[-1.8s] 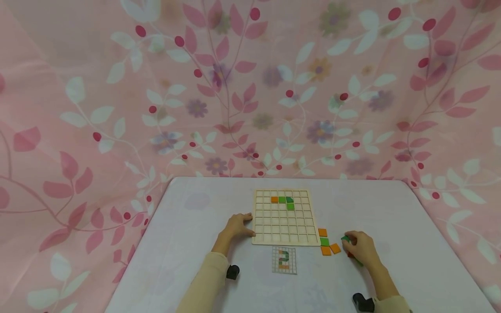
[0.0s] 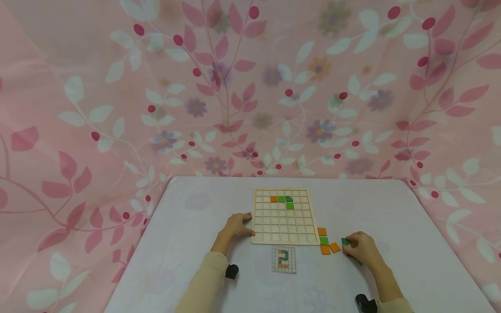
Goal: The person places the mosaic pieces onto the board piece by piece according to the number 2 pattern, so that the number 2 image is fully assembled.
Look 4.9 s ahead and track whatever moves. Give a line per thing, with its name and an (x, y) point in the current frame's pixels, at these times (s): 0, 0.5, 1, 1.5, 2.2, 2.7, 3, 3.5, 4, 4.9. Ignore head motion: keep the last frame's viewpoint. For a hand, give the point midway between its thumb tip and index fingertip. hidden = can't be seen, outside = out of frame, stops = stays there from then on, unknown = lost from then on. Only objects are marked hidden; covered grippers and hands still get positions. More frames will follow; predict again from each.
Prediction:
dark green quarter-circle tile: (345, 242) (345, 241) (322, 223) (291, 210) stops
right hand: (345, 246) (346, 245) (321, 227) (290, 212) (286, 213) (287, 215) (287, 215) (288, 217) (288, 219) (340, 244)

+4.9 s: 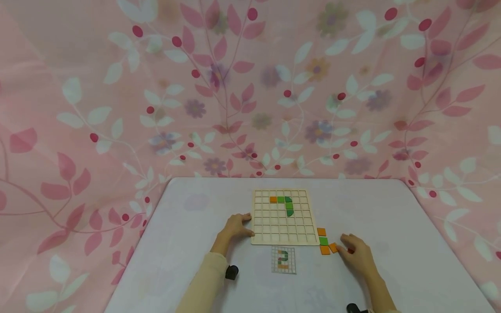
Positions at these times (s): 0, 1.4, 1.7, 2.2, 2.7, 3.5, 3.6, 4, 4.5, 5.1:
orange square tile: (333, 248) (333, 233) (335, 232) (338, 229) stops
light green square tile: (359, 259) (359, 259) (359, 259) (359, 259) (361, 259) (347, 242) (346, 242) (346, 242) (346, 243) (307, 213)
red quarter-circle tile: (351, 253) (351, 253) (351, 253) (351, 253) (351, 253) (335, 236) stops
right hand: (339, 244) (335, 234) (338, 234) (345, 233) (354, 256) (349, 246) (350, 246) (345, 245) (346, 245) (305, 215)

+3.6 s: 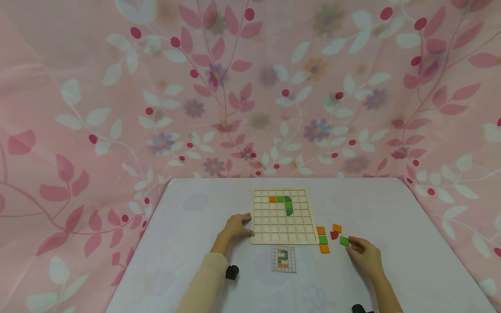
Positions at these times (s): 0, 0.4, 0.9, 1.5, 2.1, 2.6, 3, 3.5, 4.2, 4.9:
light green square tile: (345, 241) (345, 241) (345, 241) (305, 212) (283, 212) stops
right hand: (348, 245) (344, 243) (345, 244) (304, 214) (281, 214) (279, 212) (279, 215) (301, 216) (323, 250) (311, 248)

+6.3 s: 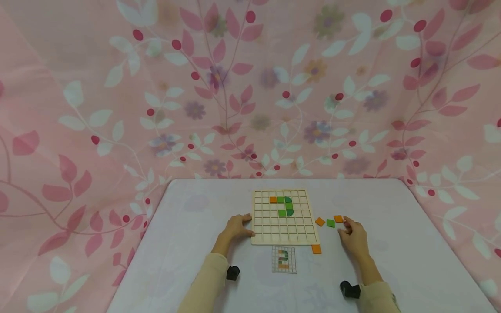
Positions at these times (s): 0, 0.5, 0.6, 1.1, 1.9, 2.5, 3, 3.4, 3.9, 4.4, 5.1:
right hand: (342, 225) (347, 231) (347, 233) (354, 226) (348, 234) (349, 234) (350, 235) (348, 233) (341, 233) stops

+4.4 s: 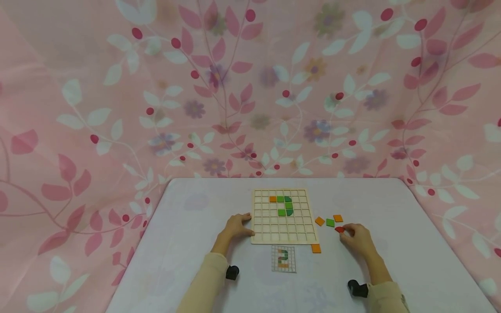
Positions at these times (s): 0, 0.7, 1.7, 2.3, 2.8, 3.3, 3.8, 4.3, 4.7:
red quarter-circle tile: (340, 230) (342, 229) (280, 212) (273, 213) stops
right hand: (343, 234) (342, 234) (279, 215) (271, 216) (270, 216) (272, 215) (274, 215) (278, 209) (316, 208)

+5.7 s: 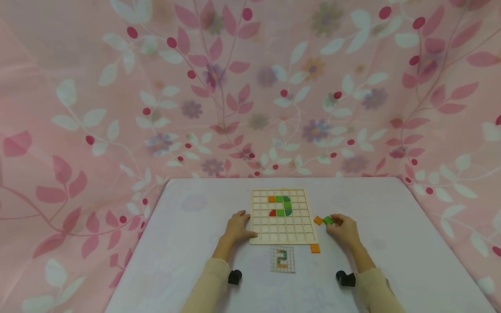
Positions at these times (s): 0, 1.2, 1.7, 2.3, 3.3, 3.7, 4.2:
light green square tile: (328, 221) (272, 218) stops
right hand: (330, 223) (271, 220) (267, 218) (267, 222) (268, 224) (270, 224) (285, 219)

